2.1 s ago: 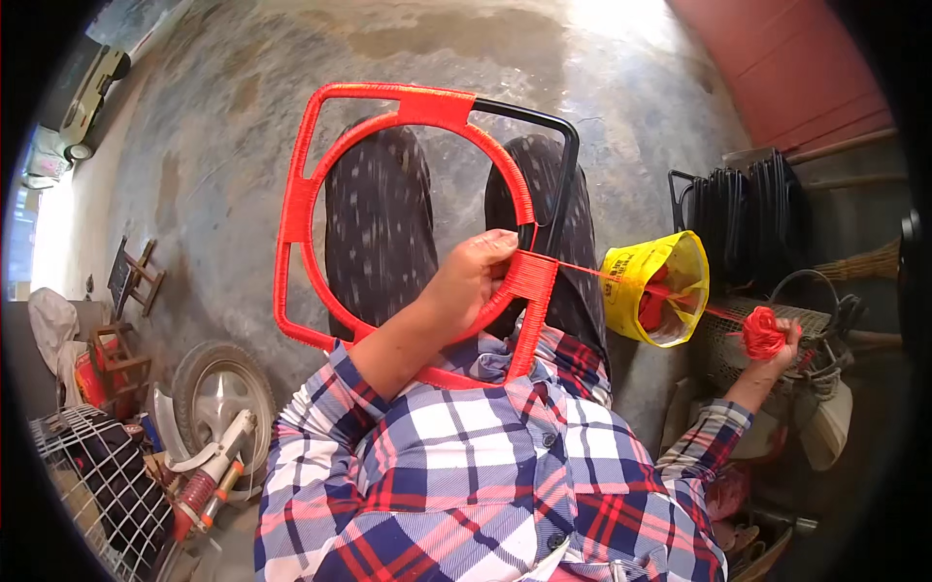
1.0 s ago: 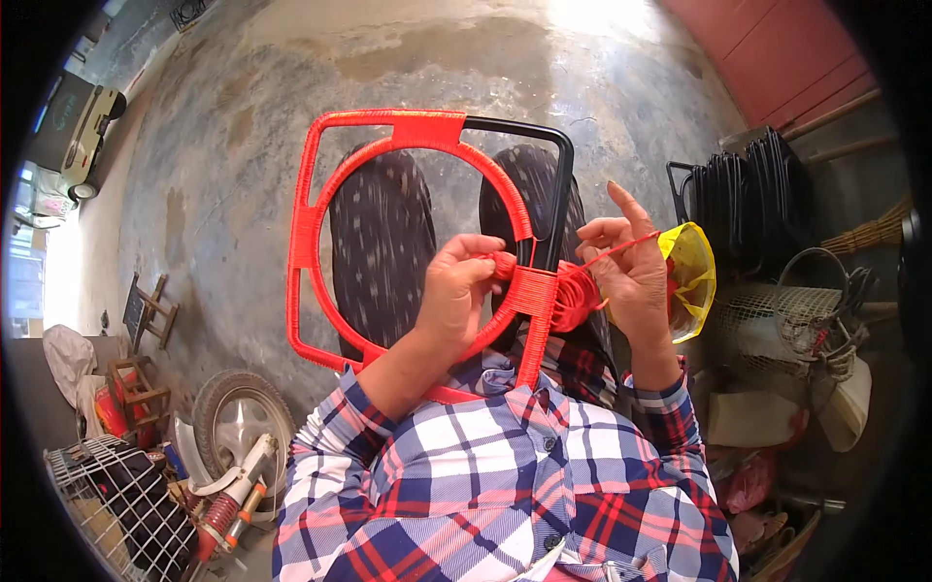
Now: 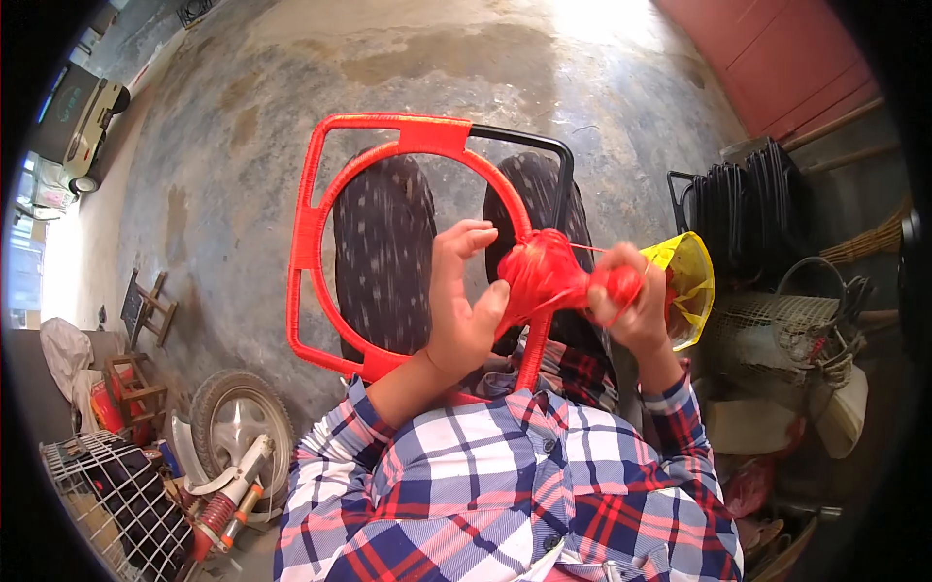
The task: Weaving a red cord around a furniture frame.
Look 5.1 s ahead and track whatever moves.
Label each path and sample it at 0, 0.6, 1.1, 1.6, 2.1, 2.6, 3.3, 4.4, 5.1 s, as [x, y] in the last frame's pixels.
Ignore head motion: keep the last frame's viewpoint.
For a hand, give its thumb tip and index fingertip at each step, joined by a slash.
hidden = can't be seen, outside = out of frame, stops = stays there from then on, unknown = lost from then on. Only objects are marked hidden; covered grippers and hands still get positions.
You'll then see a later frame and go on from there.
bundle of red cord: [561, 276] [710, 288] [590, 321] [610, 300] [575, 302] [570, 303] [556, 294] [658, 266] [495, 218]
left hand: [501, 285]/[488, 234] [507, 258]/[522, 230] [503, 276]/[531, 251] [507, 274]/[542, 262] [505, 270]/[530, 263] [500, 279]/[513, 281] [506, 259]/[519, 247] [492, 251]/[508, 243] [508, 287]/[513, 250]
right hand: [593, 284]/[605, 276] [753, 264]/[733, 261] [573, 305]/[570, 290] [629, 253]/[625, 266] [560, 273]/[567, 274] [552, 289]/[571, 290] [539, 275]/[553, 276] [666, 234]/[671, 212] [559, 278]/[565, 262]

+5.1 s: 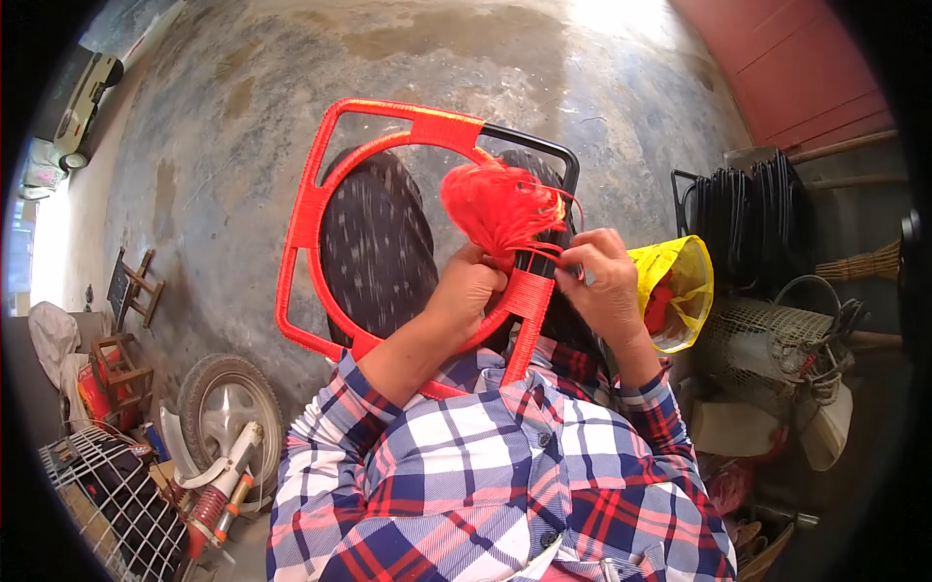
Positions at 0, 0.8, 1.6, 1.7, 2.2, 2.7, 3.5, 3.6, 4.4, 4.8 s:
bundle of red cord: [499, 208] [481, 218] [608, 267] [680, 286] [577, 313] [595, 326] [679, 322] [584, 346] [515, 269] [596, 245]
left hand: [509, 280]/[516, 243] [502, 246]/[517, 240] [496, 250]/[511, 245] [499, 252]/[511, 242] [525, 275]/[529, 255] [517, 274]/[516, 263] [498, 229]/[529, 248] [493, 229]/[535, 246] [504, 262]/[497, 236] [503, 264]/[494, 227]
right hand: [562, 274]/[569, 259] [547, 283]/[556, 258] [656, 265]/[646, 253] [685, 276]/[675, 272] [558, 295]/[565, 274] [602, 308]/[598, 278] [696, 331]/[694, 291] [591, 364]/[580, 320] [533, 270]/[540, 211] [617, 251]/[617, 241]

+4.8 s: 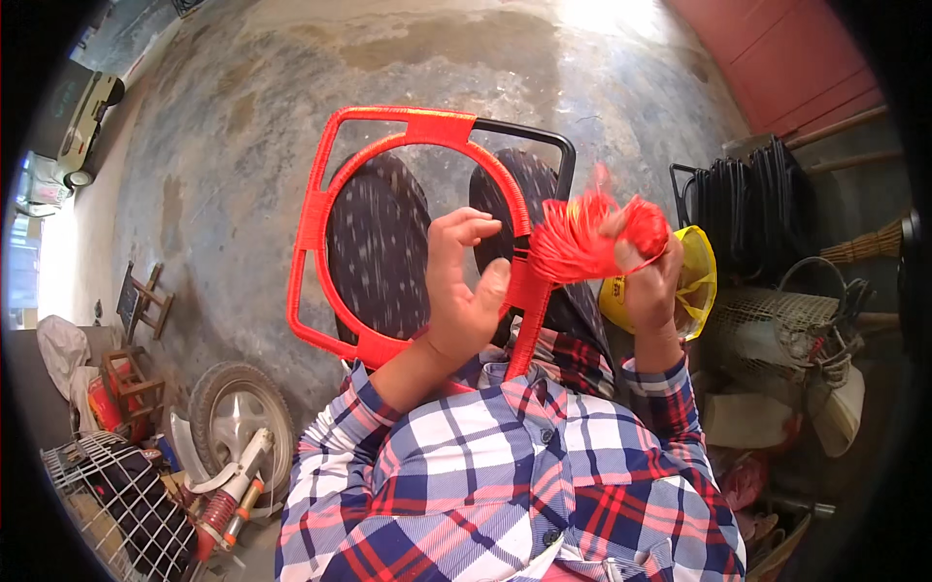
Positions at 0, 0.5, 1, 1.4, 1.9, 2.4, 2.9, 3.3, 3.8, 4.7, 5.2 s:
bundle of red cord: [594, 239] [682, 301] [635, 309] [594, 303] [598, 304] [597, 290] [587, 284] [590, 286] [584, 295] [628, 237] [515, 206]
left hand: [502, 262]/[491, 225] [499, 227]/[518, 226] [503, 259]/[535, 236] [502, 269]/[532, 247] [508, 260]/[530, 249] [515, 260]/[518, 263] [511, 261]/[522, 257] [512, 263]/[533, 254] [509, 269]/[520, 263] [488, 235]/[498, 213] [494, 265]/[498, 236]
right hand: [615, 244]/[614, 234] [701, 293]/[686, 290] [638, 289]/[624, 264] [569, 283]/[569, 276] [605, 269]/[585, 254] [611, 237]/[601, 247] [586, 231]/[583, 247] [592, 236]/[588, 253] [577, 252]/[581, 256] [620, 227]/[627, 194] [578, 234]/[588, 212]

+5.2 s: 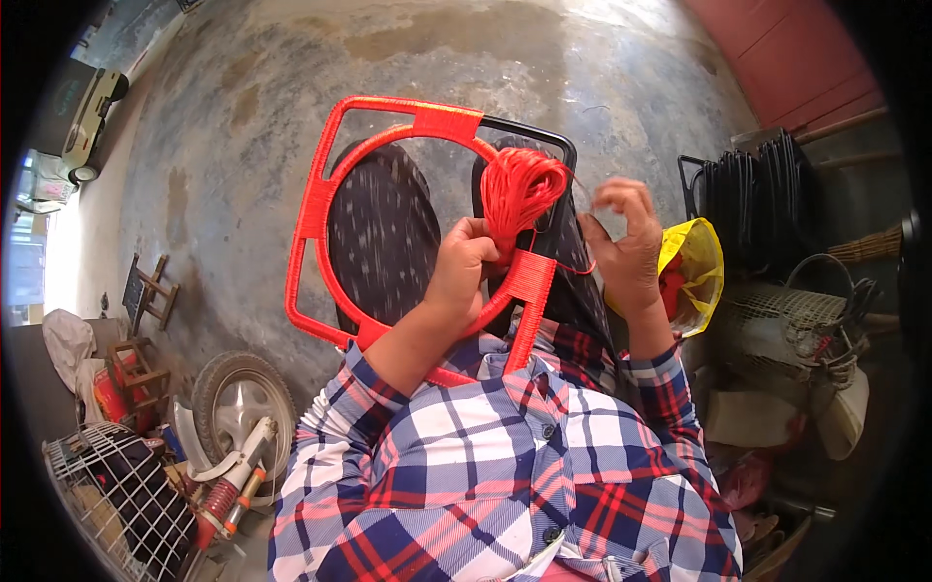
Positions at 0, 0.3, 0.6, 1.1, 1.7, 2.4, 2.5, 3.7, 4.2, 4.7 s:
metal chair frame wrapped in red cord: [425, 237] [428, 236] [427, 236] [431, 235] [427, 237] [431, 236] [431, 236] [429, 244] [441, 221] [440, 216]
bundle of red cord: [518, 194] [507, 196] [495, 204] [634, 260] [686, 272] [602, 286] [607, 282] [582, 266] [589, 249] [583, 251]
left hand: [496, 254]/[501, 224] [511, 266]/[521, 222] [516, 266]/[528, 228] [513, 248]/[523, 233] [519, 250]/[530, 230] [526, 262]/[528, 250] [525, 260]/[527, 248] [475, 290]/[474, 275] [434, 393]/[435, 389] [432, 358]/[431, 356]
right hand: [582, 222]/[592, 200] [550, 267]/[559, 247] [545, 268]/[548, 239] [690, 268]/[665, 243] [732, 242]/[705, 228] [594, 264]/[598, 243] [598, 263]/[602, 240] [548, 246]/[551, 220] [562, 220]/[562, 205] [558, 217]/[564, 205]

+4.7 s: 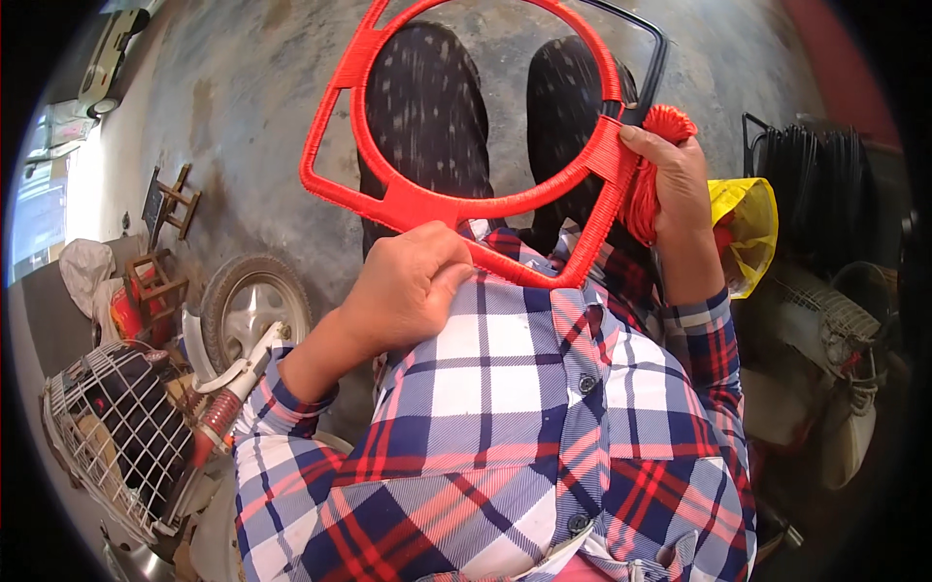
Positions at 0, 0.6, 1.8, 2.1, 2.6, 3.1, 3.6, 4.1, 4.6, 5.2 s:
metal chair frame wrapped in red cord: [488, 105] [496, 103] [484, 112] [482, 113] [474, 103] [471, 107] [459, 126] [457, 128] [453, 127] [462, 125]
bundle of red cord: [651, 172] [651, 172] [652, 171] [654, 171] [640, 178] [651, 199] [654, 215] [672, 227] [788, 277] [626, 238]
left hand: [460, 267]/[460, 264] [567, 264]/[585, 259] [586, 221]/[599, 223] [567, 149]/[578, 150] [579, 102]/[589, 103] [577, 134]/[595, 137] [552, 161]/[571, 167] [551, 156]/[581, 156] [558, 134]/[586, 159] [536, 112]/[598, 141]
right hand: [627, 127]/[635, 116] [624, 130]/[634, 119] [625, 130]/[638, 123] [631, 133]/[636, 124] [614, 142]/[622, 132] [625, 166]/[626, 153] [627, 196]/[637, 179] [661, 213]/[669, 199] [829, 274]/[821, 271] [606, 244]/[610, 170]

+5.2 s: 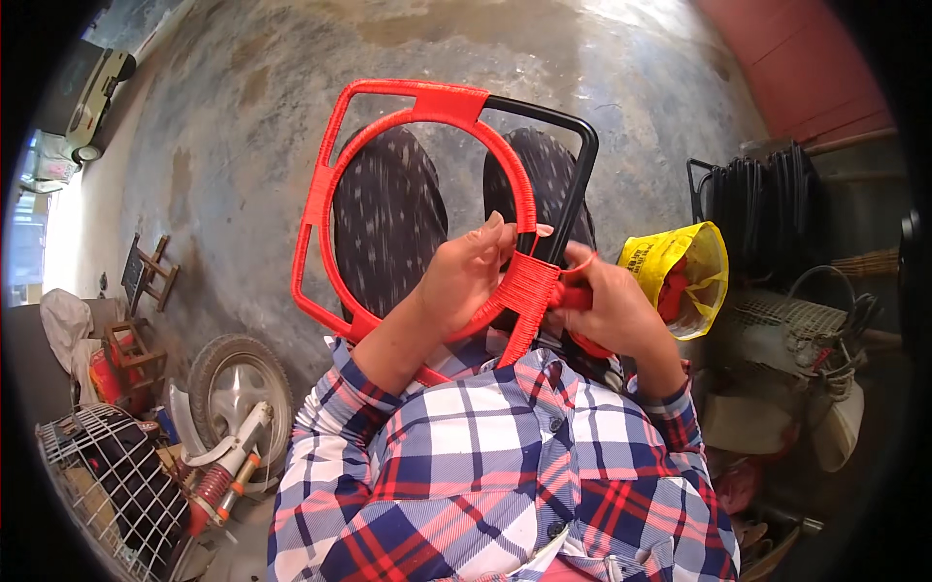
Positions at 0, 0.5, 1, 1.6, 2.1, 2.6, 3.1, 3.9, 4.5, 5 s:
bundle of red cord: [578, 308] [521, 252] [546, 225] [653, 298] [739, 308] [606, 293] [620, 311] [619, 315] [612, 317] [616, 307]
left hand: [494, 214]/[547, 231] [488, 240]/[492, 210] [509, 276]/[505, 217] [498, 220]/[510, 205] [506, 224]/[542, 220] [496, 241]/[531, 226] [504, 245]/[531, 235] [504, 248]/[529, 236] [501, 253]/[529, 229] [502, 260]/[530, 229]
right hand: [561, 317]/[560, 252] [587, 238]/[607, 180] [554, 240]/[564, 198] [673, 266]/[663, 257] [767, 283]/[759, 282] [594, 281]/[595, 274] [624, 280]/[615, 273] [621, 285]/[621, 288] [607, 296]/[609, 296] [608, 284]/[610, 285]

